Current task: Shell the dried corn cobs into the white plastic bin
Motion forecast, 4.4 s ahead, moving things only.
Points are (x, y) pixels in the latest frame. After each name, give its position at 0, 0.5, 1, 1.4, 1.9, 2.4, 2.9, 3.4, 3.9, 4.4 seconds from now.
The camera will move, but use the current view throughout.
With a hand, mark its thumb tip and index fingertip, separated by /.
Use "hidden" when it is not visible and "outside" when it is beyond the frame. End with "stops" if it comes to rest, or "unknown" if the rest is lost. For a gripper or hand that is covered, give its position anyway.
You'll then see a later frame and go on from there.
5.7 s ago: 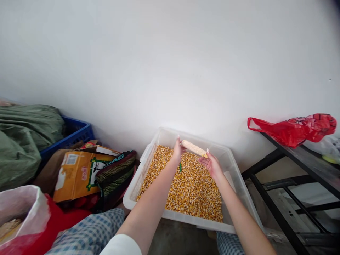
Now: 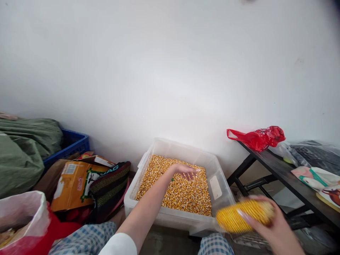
yellow dried corn cob: (244, 216) (186, 149) (177, 143) (177, 147) (178, 146) (191, 148) (198, 148) (197, 157) (199, 162) (199, 160)
thin metal shelling tool: (195, 171) (171, 172) (179, 171) (185, 170) (182, 168) (180, 166) (185, 168) (188, 170) (192, 172) hidden
left hand: (197, 172)/(196, 178) (186, 148)/(189, 153) (178, 142)/(180, 143) (174, 142)/(180, 145) (176, 141)/(186, 145) (181, 144)/(180, 142) (195, 162)/(195, 150) (194, 171)/(194, 153) (192, 174)/(198, 163) (198, 174)/(195, 164)
right hand: (244, 206)/(254, 196) (197, 143)/(192, 145) (183, 153)/(180, 159) (187, 150)/(189, 157) (190, 147)/(185, 151) (194, 149)/(190, 148) (203, 148)/(199, 147) (206, 147)/(200, 149) unknown

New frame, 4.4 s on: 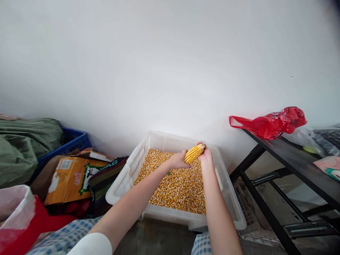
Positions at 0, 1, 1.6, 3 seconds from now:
yellow dried corn cob: (194, 153) (183, 148) (183, 152) (180, 147)
left hand: (191, 169)/(188, 157) (180, 157)/(183, 150) (177, 157)/(179, 154) (176, 146)/(182, 152)
right hand: (202, 143)/(202, 144) (197, 138)/(196, 140) unknown

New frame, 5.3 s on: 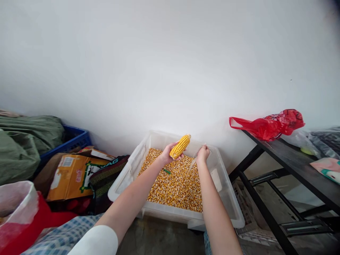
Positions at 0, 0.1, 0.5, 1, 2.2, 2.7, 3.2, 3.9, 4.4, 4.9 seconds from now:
thin metal shelling tool: (193, 162) (193, 165) (187, 159) (189, 164) (193, 160) hidden hidden hidden hidden hidden
left hand: (177, 143)/(185, 150) (177, 143)/(185, 149) (177, 141)/(185, 147) (177, 141)/(182, 147) (184, 149)/(185, 148) (188, 154)/(183, 145) (185, 149)/(179, 141) (187, 147)/(180, 143) (181, 139)/(183, 144) (183, 141)/(187, 145)
right hand: (204, 142)/(198, 147) (199, 141)/(195, 148) (198, 139)/(196, 146) (198, 139)/(192, 148) (208, 142)/(203, 148) (197, 140)/(193, 143) (203, 140)/(197, 147) unknown

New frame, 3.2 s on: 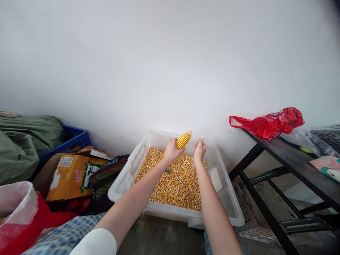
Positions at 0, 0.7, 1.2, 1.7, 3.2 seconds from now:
yellow dried corn cob: (183, 140) (181, 139) (181, 142) (185, 145) (151, 154)
left hand: (185, 148)/(179, 140) (186, 146)/(180, 142) (180, 139)/(183, 144) (183, 140)/(187, 144) (170, 150)/(170, 147)

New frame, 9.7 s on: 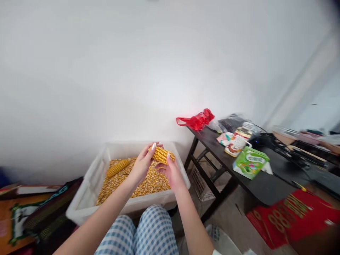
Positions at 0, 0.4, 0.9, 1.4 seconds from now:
yellow dried corn cob: (163, 155) (133, 153) (130, 152) (109, 158)
left hand: (155, 148)/(159, 143) (130, 145)/(130, 141) (129, 145)/(125, 139) (130, 148)/(131, 148)
right hand: (168, 156)/(164, 154) (145, 154)/(140, 152) (145, 147)/(144, 149) (140, 147)/(139, 152)

